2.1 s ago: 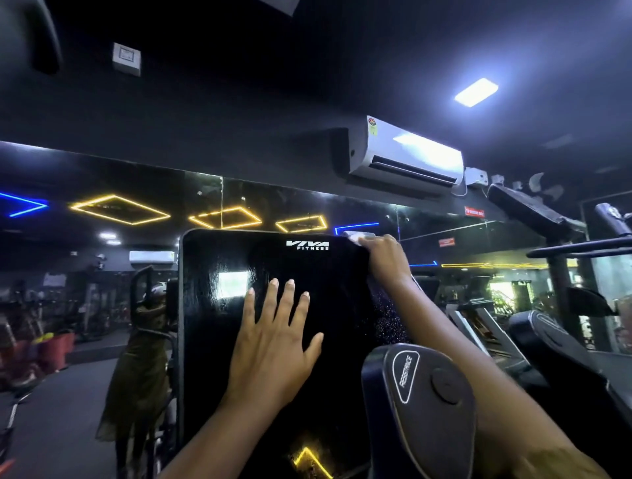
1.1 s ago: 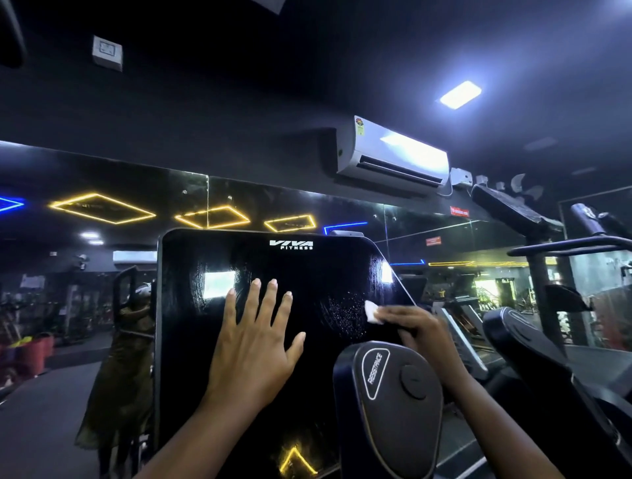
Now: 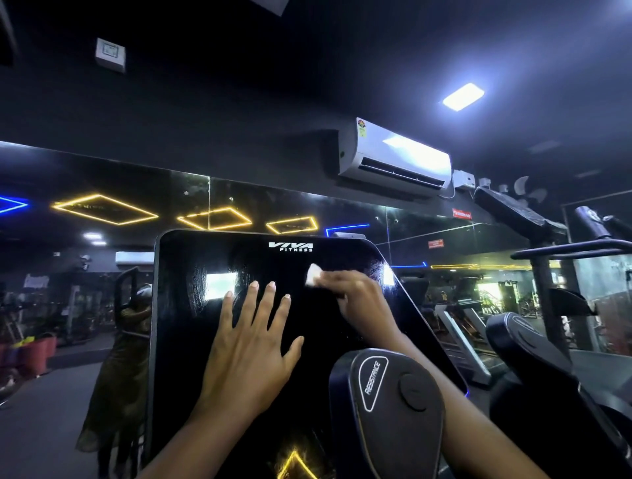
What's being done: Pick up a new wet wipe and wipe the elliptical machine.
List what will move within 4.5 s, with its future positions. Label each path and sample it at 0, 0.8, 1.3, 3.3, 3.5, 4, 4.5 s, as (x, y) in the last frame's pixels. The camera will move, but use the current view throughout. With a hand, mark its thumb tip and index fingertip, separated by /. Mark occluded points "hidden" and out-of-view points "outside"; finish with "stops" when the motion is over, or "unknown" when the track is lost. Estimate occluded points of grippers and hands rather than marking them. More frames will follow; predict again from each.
crumpled white wet wipe: (313, 275) (288, 270) (375, 273) (444, 359) (470, 407) (389, 318) (437, 378)
left hand: (297, 334)/(273, 310) (296, 335)/(273, 310) (296, 350)/(271, 322) (312, 412)/(299, 318) (313, 380)/(295, 320) unknown
right hand: (340, 300)/(317, 282) (320, 291)/(292, 274) (395, 299)/(375, 279) (475, 400)/(453, 369) (490, 427)/(472, 407) (393, 330)/(389, 323) (451, 387)/(432, 368)

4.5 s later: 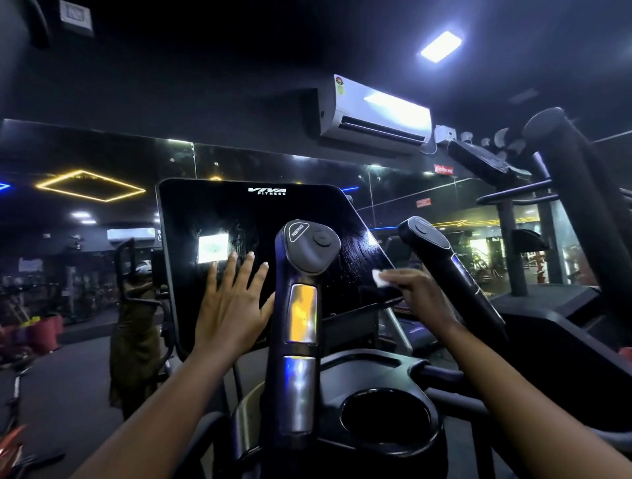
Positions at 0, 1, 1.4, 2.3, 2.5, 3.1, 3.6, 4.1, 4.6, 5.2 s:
crumpled white wet wipe: (379, 278) (350, 293) (338, 300) (382, 265) (368, 273) (377, 257) (356, 279) (327, 310) (333, 310) (333, 286)
left hand: (273, 295)/(263, 257) (278, 294)/(265, 255) (278, 290)/(265, 256) (268, 300)/(265, 252) (270, 301)/(263, 254) (273, 299)/(264, 257) (276, 293)/(263, 260) (264, 336)/(256, 288) (262, 325)/(254, 286) (242, 347)/(263, 315)
right hand: (389, 283)/(376, 272) (332, 249)/(319, 258) (372, 306)/(342, 296) (397, 272)/(388, 265) (385, 284)/(375, 281) (392, 265)/(383, 257) (339, 300)/(319, 291) (346, 309)/(325, 305) (330, 303)/(322, 304) (346, 301)/(328, 270)

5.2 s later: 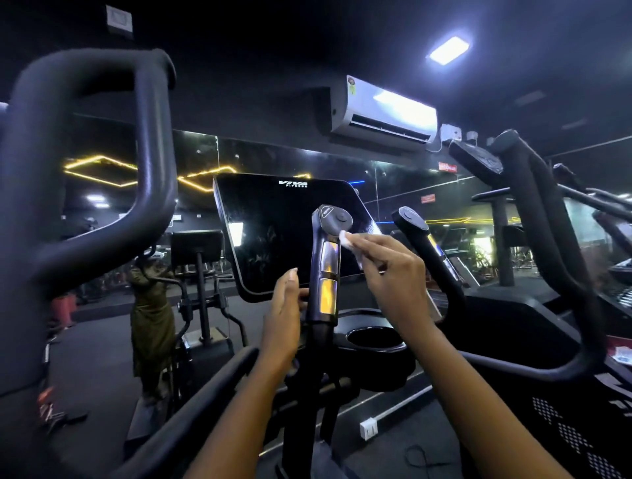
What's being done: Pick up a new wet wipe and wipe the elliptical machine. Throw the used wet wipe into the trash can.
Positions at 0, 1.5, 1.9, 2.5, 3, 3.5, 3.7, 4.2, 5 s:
crumpled white wet wipe: (348, 241) outside outside hidden hidden hidden hidden hidden hidden
left hand: (298, 271)/(303, 262) outside outside unknown
right hand: (355, 250)/(345, 232) outside outside unknown

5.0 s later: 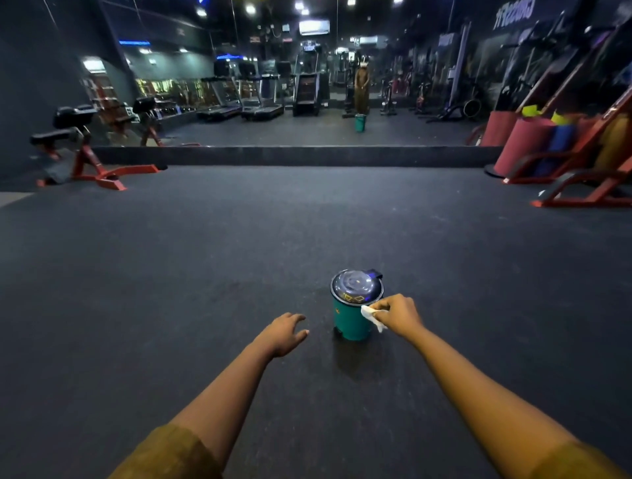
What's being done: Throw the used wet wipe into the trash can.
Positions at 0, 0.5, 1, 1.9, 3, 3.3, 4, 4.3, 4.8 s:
crumpled white wet wipe: (372, 316) (344, 243) (339, 225) (340, 227) (365, 279) (371, 262) hidden hidden hidden
black trash can lid: (357, 286) (357, 286) (357, 286) (357, 286) (358, 289) (363, 268) (360, 266) (353, 269) (353, 269)
left hand: (308, 326)/(302, 312) (305, 246)/(304, 243) (316, 228)/(317, 227) (315, 232)/(316, 233) (335, 279)/(338, 290) (346, 261)/(346, 261) (345, 251)/(346, 255) (341, 245)/(342, 250) (340, 253)/(351, 258)
right hand: (367, 310)/(366, 313) (343, 241)/(342, 242) (338, 223)/(340, 225) (339, 226)/(339, 227) (365, 275)/(367, 278) (372, 259)/(374, 261) (367, 254)/(366, 257) (359, 249)/(358, 253) (332, 272)/(338, 278)

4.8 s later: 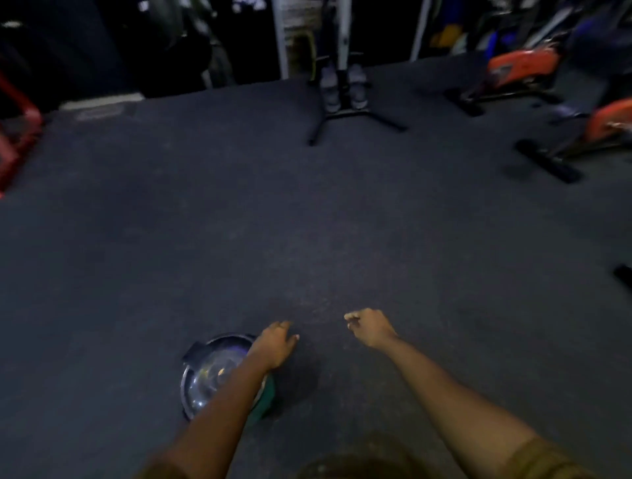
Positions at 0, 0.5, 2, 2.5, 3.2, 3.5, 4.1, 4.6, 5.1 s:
left hand: (303, 330)/(297, 317) outside unknown
right hand: (360, 323)/(354, 319) outside unknown

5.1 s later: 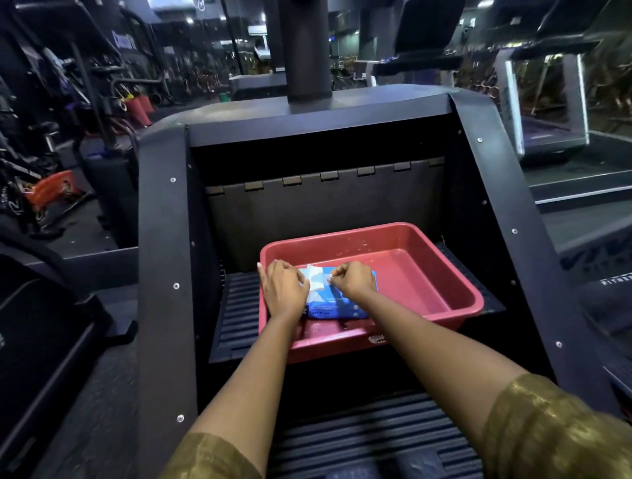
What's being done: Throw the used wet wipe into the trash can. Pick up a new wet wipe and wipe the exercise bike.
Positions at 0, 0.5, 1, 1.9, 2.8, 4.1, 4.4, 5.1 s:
thin white wet wipe: (327, 279) (327, 276) (339, 256) outside hidden hidden hidden hidden
left hand: (302, 277)/(300, 276) (310, 286)/(314, 269) (312, 286)/(313, 269) outside unknown
right hand: (332, 280)/(332, 284) (332, 275)/(330, 280) (341, 245)/(342, 250) outside unknown

